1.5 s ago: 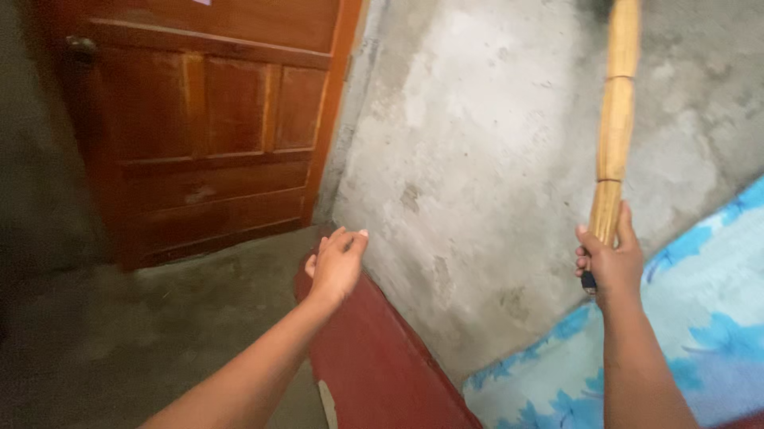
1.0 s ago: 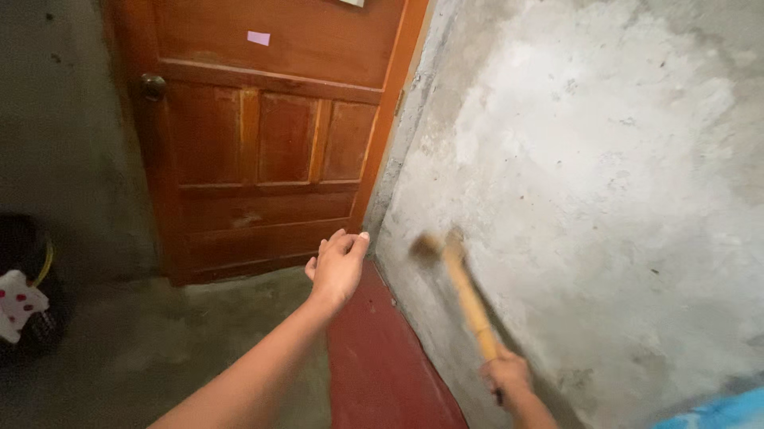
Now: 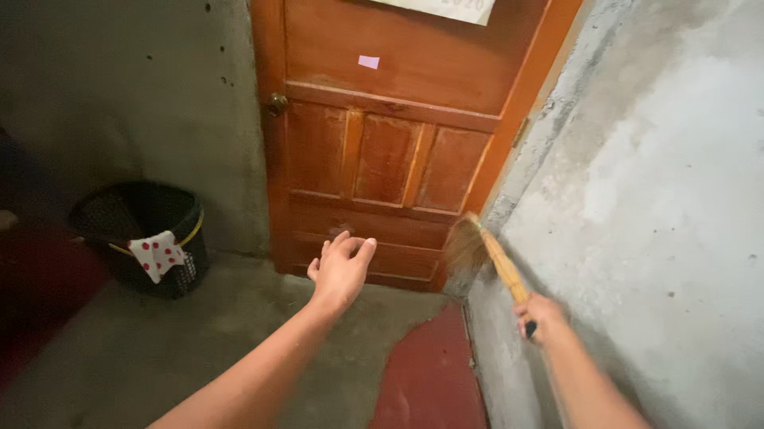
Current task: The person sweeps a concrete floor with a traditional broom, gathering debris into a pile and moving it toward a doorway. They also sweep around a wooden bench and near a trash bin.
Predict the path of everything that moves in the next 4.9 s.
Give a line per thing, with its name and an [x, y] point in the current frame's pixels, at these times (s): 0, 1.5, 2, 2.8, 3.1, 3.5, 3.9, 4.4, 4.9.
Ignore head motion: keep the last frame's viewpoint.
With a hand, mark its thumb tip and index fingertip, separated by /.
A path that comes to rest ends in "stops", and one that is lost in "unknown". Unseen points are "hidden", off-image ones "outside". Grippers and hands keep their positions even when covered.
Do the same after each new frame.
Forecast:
straw broom with bamboo handle: [499, 262] [265, 78] [211, 386] outside outside outside outside outside outside
left hand: [372, 242]/[369, 246] [62, 402]/[68, 386] outside outside outside outside outside outside outside
right hand: [516, 308]/[516, 301] [315, 215]/[326, 162] [243, 407]/[250, 405] outside outside outside outside outside outside

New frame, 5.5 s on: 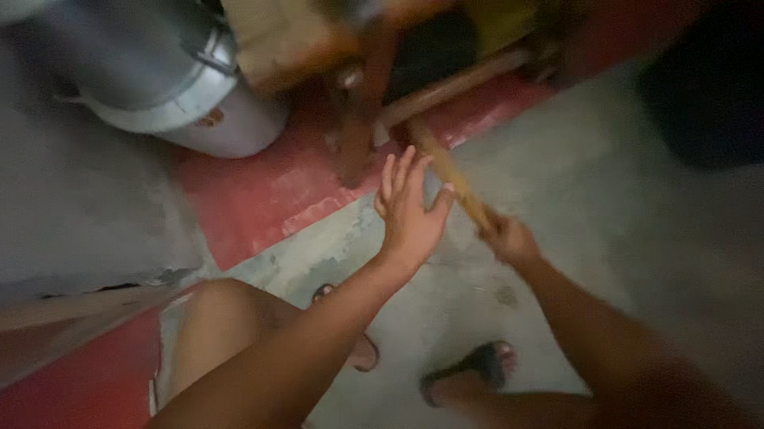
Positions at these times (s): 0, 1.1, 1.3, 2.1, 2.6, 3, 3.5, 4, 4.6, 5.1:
straw broom with bamboo handle: [448, 173] [478, 248] [484, 228] [603, 145] [546, 194] outside outside outside outside outside
black laundry basket with a spotted cloth: [710, 95] [710, 95] [710, 95] [710, 95] [710, 95] [710, 95] [710, 95] outside outside outside
left hand: [452, 190]/[430, 156] [494, 229]/[487, 207] [498, 224]/[488, 203] [504, 213]/[494, 196] [570, 209]/[559, 197] [640, 196]/[611, 197] [749, 80]/[682, 113] [760, 32]/[690, 57] outside/[753, 66] outside
right hand: [479, 234]/[490, 211] [497, 287]/[480, 299] [505, 248]/[499, 254] [636, 183]/[627, 186] [586, 237]/[558, 244] [761, 379]/[743, 380] outside outside outside outside

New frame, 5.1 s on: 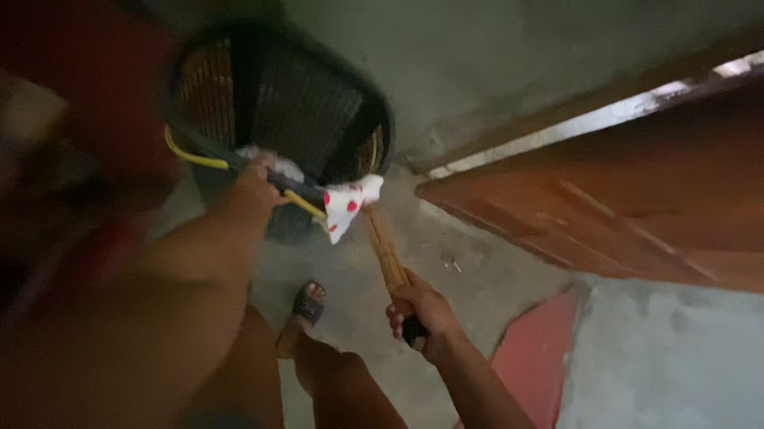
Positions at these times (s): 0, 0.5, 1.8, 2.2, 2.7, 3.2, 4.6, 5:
straw broom with bamboo handle: [384, 248] [319, 225] [287, 170] [377, 226] [436, 244] [468, 245] [380, 239] [431, 246]
black laundry basket with a spotted cloth: [275, 129] [193, 295] [183, 301] [199, 283] [227, 250] [246, 150] [313, 45] [268, 39]
left hand: [270, 156]/[271, 162] [201, 395]/[193, 374] [183, 383]/[191, 376] [192, 360]/[201, 358] [223, 323]/[219, 316] [229, 217]/[227, 216] [277, 130]/[274, 135] [231, 124]/[237, 124]
right hand: [394, 284]/[395, 267] [364, 252]/[364, 260] [311, 163]/[308, 170] [402, 254]/[399, 256] [447, 257]/[437, 262] [509, 294]/[500, 291] [418, 279]/[418, 288] [454, 287]/[441, 291]

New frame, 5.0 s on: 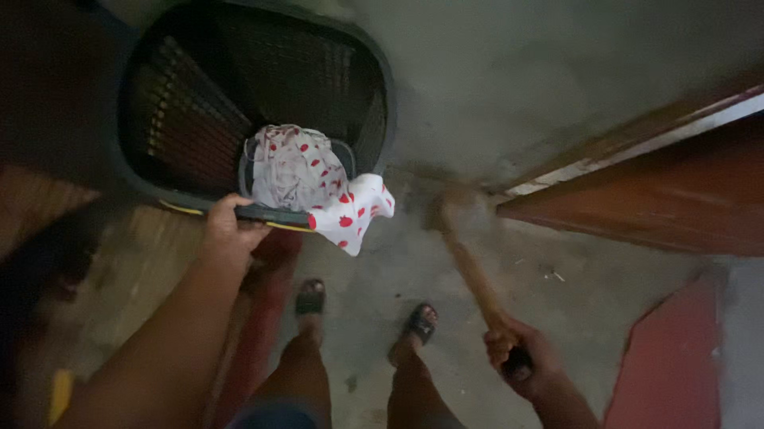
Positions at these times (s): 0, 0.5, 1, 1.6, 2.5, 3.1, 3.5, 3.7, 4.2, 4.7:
straw broom with bamboo handle: [472, 272] [429, 235] [366, 217] [460, 248] [460, 288] [481, 286] [511, 373] [537, 421] [566, 414] outside
black laundry basket with a spotted cloth: [257, 117] [207, 129] [210, 127] [213, 161] [209, 192] [161, 278] [161, 278] hidden hidden hidden
brown wooden panel door: [663, 197] [663, 197] [663, 197] [663, 197] [663, 197] [663, 197] [663, 197] [663, 197] outside outside
left hand: [249, 197]/[255, 193] [207, 198]/[210, 196] [218, 203]/[220, 194] [282, 213]/[291, 212] [267, 193]/[277, 197] [419, 251]/[407, 252] [528, 276]/[530, 275] [586, 248]/[575, 246] outside outside
right hand: [506, 314]/[493, 319] [468, 264]/[459, 270] [396, 233]/[390, 248] [493, 294]/[486, 297] [523, 357]/[507, 363] [511, 344]/[506, 328] [543, 426]/outside outside outside outside

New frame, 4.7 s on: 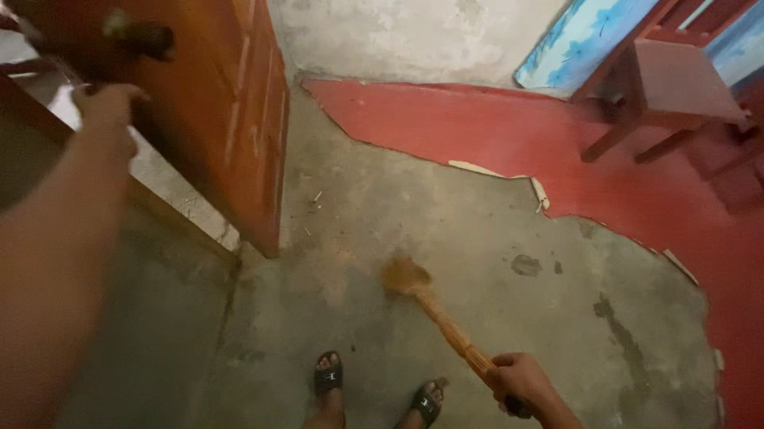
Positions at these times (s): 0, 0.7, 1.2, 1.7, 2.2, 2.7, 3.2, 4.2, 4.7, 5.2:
straw broom with bamboo handle: [444, 322] [511, 358] [613, 389] [453, 334] [485, 337] [298, 347] [461, 421] outside [424, 394] outside
brown wooden panel door: [215, 95] hidden [269, 61] stops
left hand: [162, 101]/[106, 96] [396, 235]/[381, 204] [433, 343]/[415, 319] [394, 345]/[382, 324] [253, 321]/[256, 304] [233, 324]/[240, 309] [241, 319]/[248, 303] [348, 336]/[347, 319] [473, 359]/[464, 346] [528, 357]/[515, 344]
right hand: [490, 373]/[489, 370] outside outside [457, 376]/[460, 382] outside/[484, 426] [315, 405]/[323, 398] outside outside outside outside

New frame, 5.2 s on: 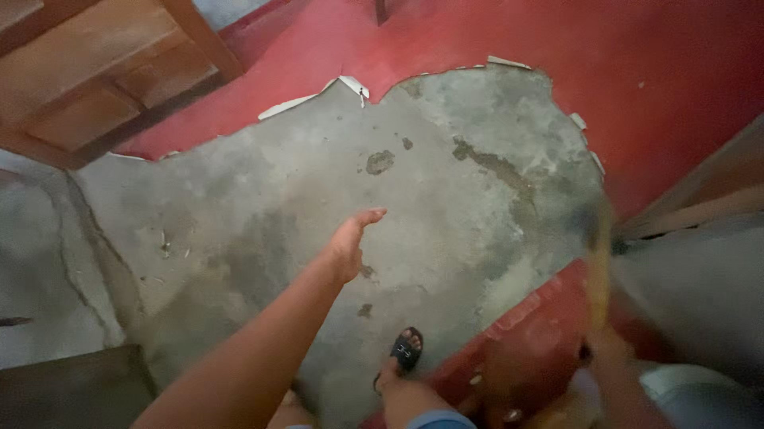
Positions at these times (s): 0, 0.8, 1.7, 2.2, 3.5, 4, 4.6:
straw broom with bamboo handle: [598, 274] [541, 213] [515, 143] [497, 147] [355, 5] [302, 52] outside
left hand: [381, 214]/[387, 211] [399, 184]/[391, 191] [452, 133]/[461, 136] [422, 125]/[432, 123] [297, 59]/[301, 55] [291, 60]/[293, 56] [282, 43]/[283, 39]
right hand: [549, 335]/[557, 332] [554, 294]/[555, 276] [581, 193]/[576, 195] [514, 174]/[520, 175] [413, 10]/[406, 4] [325, 45]/[327, 42] [359, 19]/[359, 19]

